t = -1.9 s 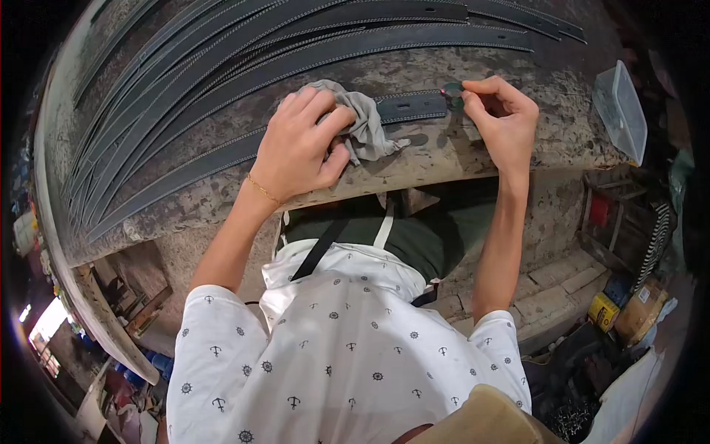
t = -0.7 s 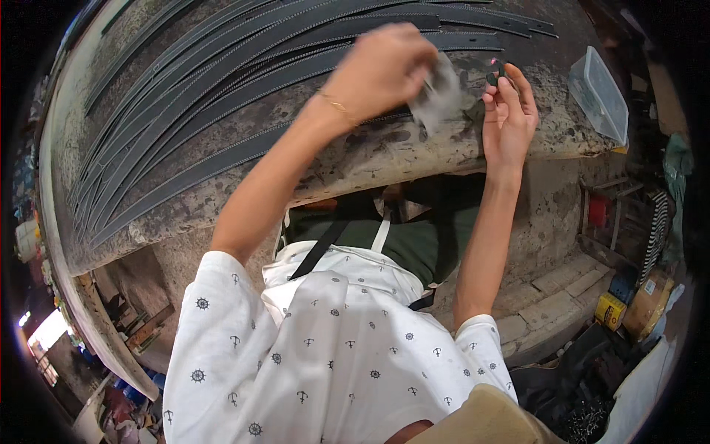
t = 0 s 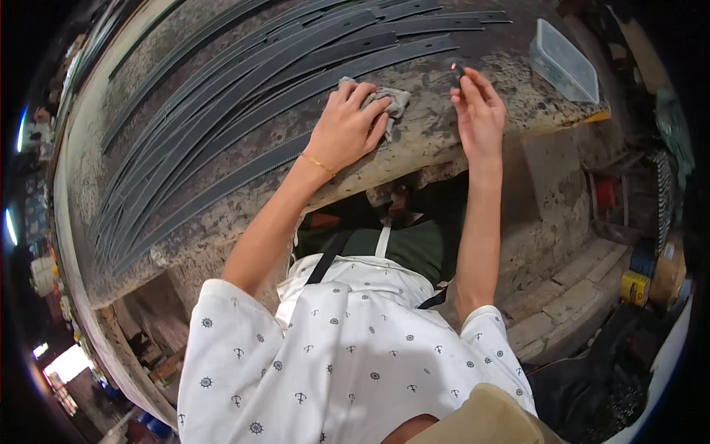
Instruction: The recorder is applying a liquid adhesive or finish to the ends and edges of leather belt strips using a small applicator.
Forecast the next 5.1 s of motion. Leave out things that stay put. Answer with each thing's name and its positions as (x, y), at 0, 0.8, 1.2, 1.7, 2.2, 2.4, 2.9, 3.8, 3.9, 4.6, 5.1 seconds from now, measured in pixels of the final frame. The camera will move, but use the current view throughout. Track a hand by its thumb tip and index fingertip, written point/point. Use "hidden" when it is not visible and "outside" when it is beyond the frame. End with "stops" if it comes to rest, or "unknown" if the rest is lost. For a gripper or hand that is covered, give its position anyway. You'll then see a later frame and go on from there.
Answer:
grey cloth rag: (384, 103) (381, 101) (375, 95) (377, 96) (508, 71) (448, 58) stops
small green pink-tipped applicator: (457, 72) (513, 124) (511, 131) (514, 123) (565, 187) (554, 180) (440, 74) (437, 84) (433, 83) (452, 76) (452, 79)
dark stitched leather belt strip: (222, 189) (228, 184) (231, 179) (227, 184) (225, 182) (225, 182) (228, 179) (226, 183) (223, 185) (221, 206) (248, 188)
left hand: (384, 118)/(389, 101) (383, 116)/(385, 94) (383, 113)/(375, 94) (380, 110)/(375, 94) (505, 98)/(515, 84) (418, 85)/(414, 54) (371, 123)/(386, 98) (352, 130)/(334, 100) (325, 133)/(301, 107) (350, 173)/(335, 158) (249, 203)/(222, 183)
right hand: (466, 79)/(463, 69) (521, 129)/(521, 121) (522, 133)/(517, 125) (514, 131)/(518, 137) (567, 196)/(567, 189) (557, 189)/(557, 180) (450, 81)/(450, 74) (441, 86)/(440, 81) (439, 85)/(438, 80) (457, 84)/(455, 76) (458, 85)/(457, 76)

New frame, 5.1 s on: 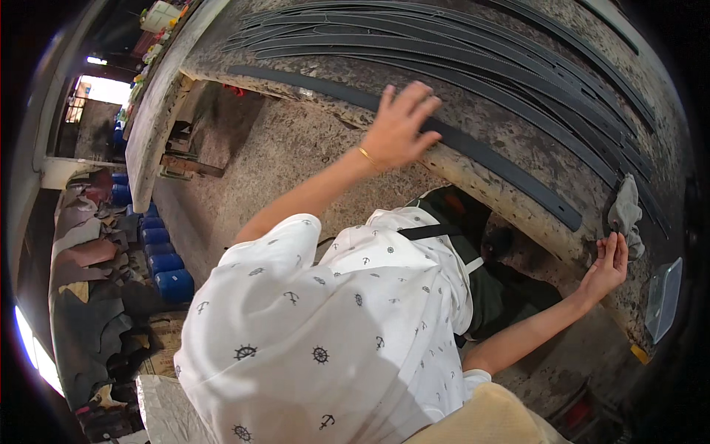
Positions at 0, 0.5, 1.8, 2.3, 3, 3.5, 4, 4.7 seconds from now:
small green pink-tipped applicator: (614, 229) (616, 225) (609, 221) (604, 220) (587, 219) (586, 221) (586, 219) (619, 238)
dark stitched leather belt strip: (427, 127) (412, 118) (436, 127) (445, 130) (461, 140) (463, 140) (463, 138) (452, 133)
left hand: (436, 138)/(438, 104) (486, 174)/(501, 150) (559, 230)/(572, 227) (566, 224)/(576, 209) (572, 220)/(578, 209) (572, 220)/(578, 209) (572, 220)/(578, 209) (607, 216)/(620, 202)
right hand: (613, 236)/(617, 230) (614, 231)/(618, 228) (609, 227)/(612, 223) (606, 227)/(609, 221) (592, 226)/(595, 218) (591, 227)/(594, 219) (591, 226)/(595, 219) (620, 248)/(625, 240)

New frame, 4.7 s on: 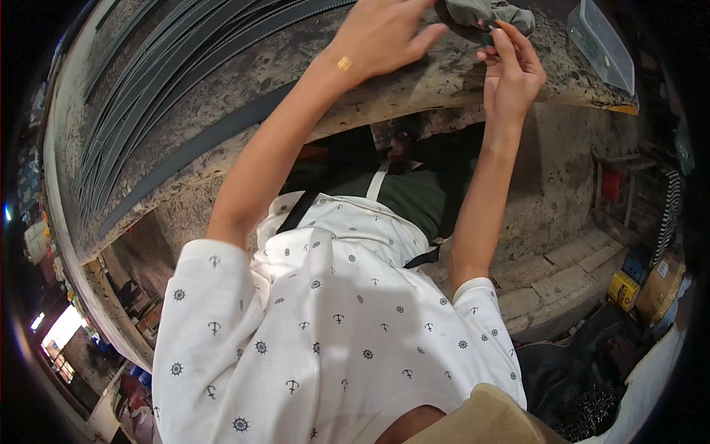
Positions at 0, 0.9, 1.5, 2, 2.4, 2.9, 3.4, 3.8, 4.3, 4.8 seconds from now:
grey cloth rag: (484, 12) (410, 29) (414, 38) (432, 44) (459, 46) (487, 50) (512, 55) outside outside outside
small green pink-tipped applicator: (487, 24) (539, 157) (498, 81) (533, 87) (546, 86) (530, 82) (580, 112) (575, 149) (527, 84) (500, 54)
dark stitched leather belt strip: (222, 130) (222, 130) (213, 133) (208, 137) (207, 140) (204, 146) (200, 155) (200, 155) (183, 160) (170, 153)
left hand: (445, 18)/outside (335, 33)/(329, 35) (382, 59)/(396, 44) (408, 81)/(416, 70) unknown
right hand: (498, 33)/(497, 21) (544, 168)/(545, 156) (504, 90)/(511, 99) (535, 95)/(541, 88) (548, 91)/(554, 87) (528, 89)/(534, 85) (576, 117)/(583, 119) (574, 157)/(577, 155) (523, 92)/(527, 87) (503, 59)/(505, 56)

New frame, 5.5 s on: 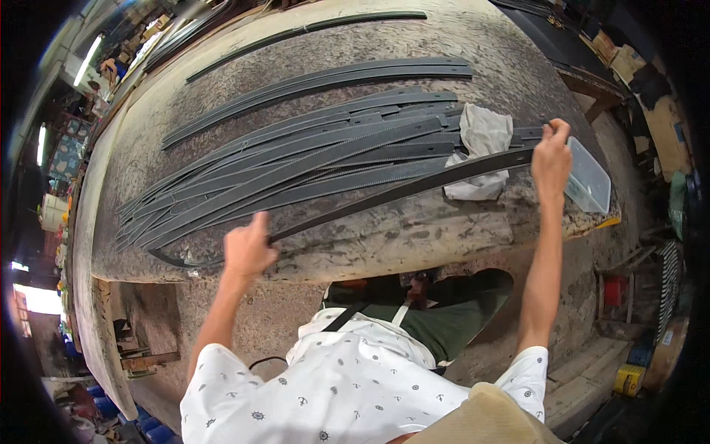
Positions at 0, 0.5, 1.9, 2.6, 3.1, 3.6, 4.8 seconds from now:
small green pink-tipped applicator: (547, 123) (521, 59) (501, 66) (486, 62) (486, 65) hidden (475, 182)
dark stitched leather belt strip: (361, 206) (301, 63) (334, 83) (336, 82) (354, 82) (304, 87) hidden
dark stitched leather belt strip: (322, 190) (322, 190) (322, 190) (322, 190) (322, 190) (322, 190) (280, 237)
left hand: (268, 243)/(262, 219) (124, 129)/(123, 117) (204, 125)/(197, 128) (283, 99)/(275, 79) (297, 100)/(304, 79) (339, 167)/(333, 140) (390, 254)/(388, 242)
right hand: (548, 124)/(553, 122) (522, 58)/(527, 59) (498, 65)/(501, 68) (485, 61)/(491, 61) (485, 65)/(486, 66) (478, 124)/(474, 120) (477, 185)/(478, 178)

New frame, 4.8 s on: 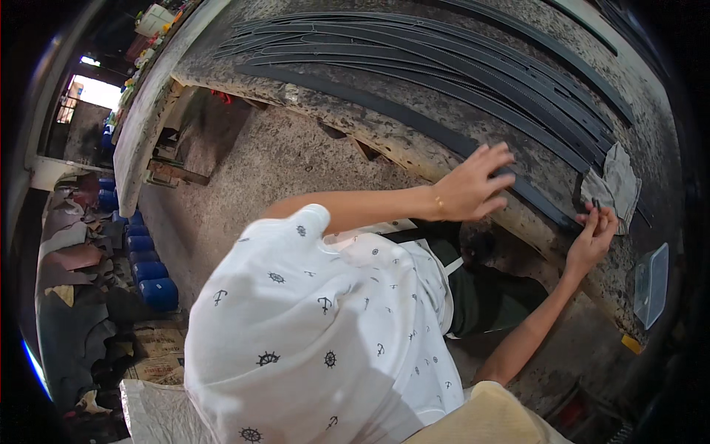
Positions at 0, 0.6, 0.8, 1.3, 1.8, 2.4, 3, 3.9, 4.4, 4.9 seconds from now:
small green pink-tipped applicator: (595, 204) (594, 218) (594, 218) (594, 216) (622, 240) (609, 243) (586, 241) (591, 243) stops
dark stitched leather belt strip: (405, 115) (413, 121) (413, 121) (413, 121) (434, 134) (434, 137) (441, 149) (438, 148) stops
left hand: (499, 200)/(507, 187) (388, 199)/(383, 200) (381, 203)/(375, 203) (387, 219)/(377, 210) (562, 228)/(568, 218) (580, 235)/(584, 228) (577, 234)/(580, 232) (576, 222)/(580, 217) (578, 227)/(580, 221) (575, 236)/(578, 231)
right hand: (596, 208)/(598, 204) (593, 221)/(592, 218) (594, 221)/(593, 218) (594, 220)/(593, 217) (621, 246)/(621, 243) (610, 250)/(612, 248) (590, 249)/(592, 246) (593, 251)/(595, 249) stops

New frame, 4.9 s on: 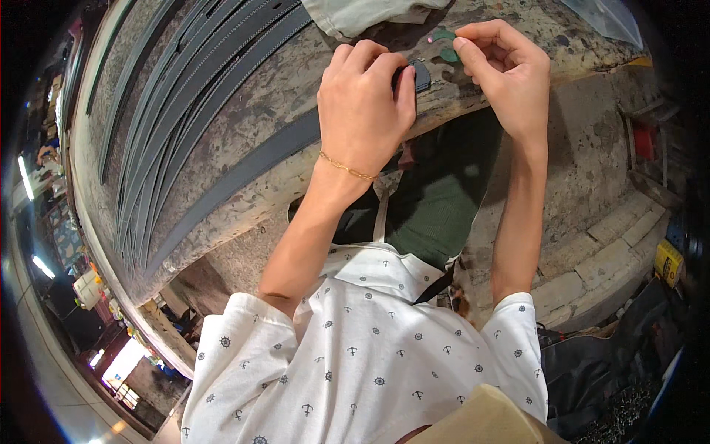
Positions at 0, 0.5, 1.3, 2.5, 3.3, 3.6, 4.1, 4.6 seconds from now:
grey cloth rag: (366, 14) (366, 14) (366, 14) (423, 35) (277, 30) stops
small green pink-tipped applicator: (442, 37) (431, 48) (419, 60) outside outside outside (475, 2) (446, 48)
left hand: (405, 70)/(402, 60) (405, 68)/(402, 60) (401, 70)/(399, 63) (406, 91)/(406, 71) (397, 80)/(404, 59) (429, 86)/(429, 81) (417, 88)/(412, 71) (413, 81)/(408, 71)
right hand: (459, 41)/(457, 35) (449, 50)/(446, 44) (438, 61)/(438, 52) outside outside outside (490, 5)/(490, 1) (463, 41)/(456, 35)

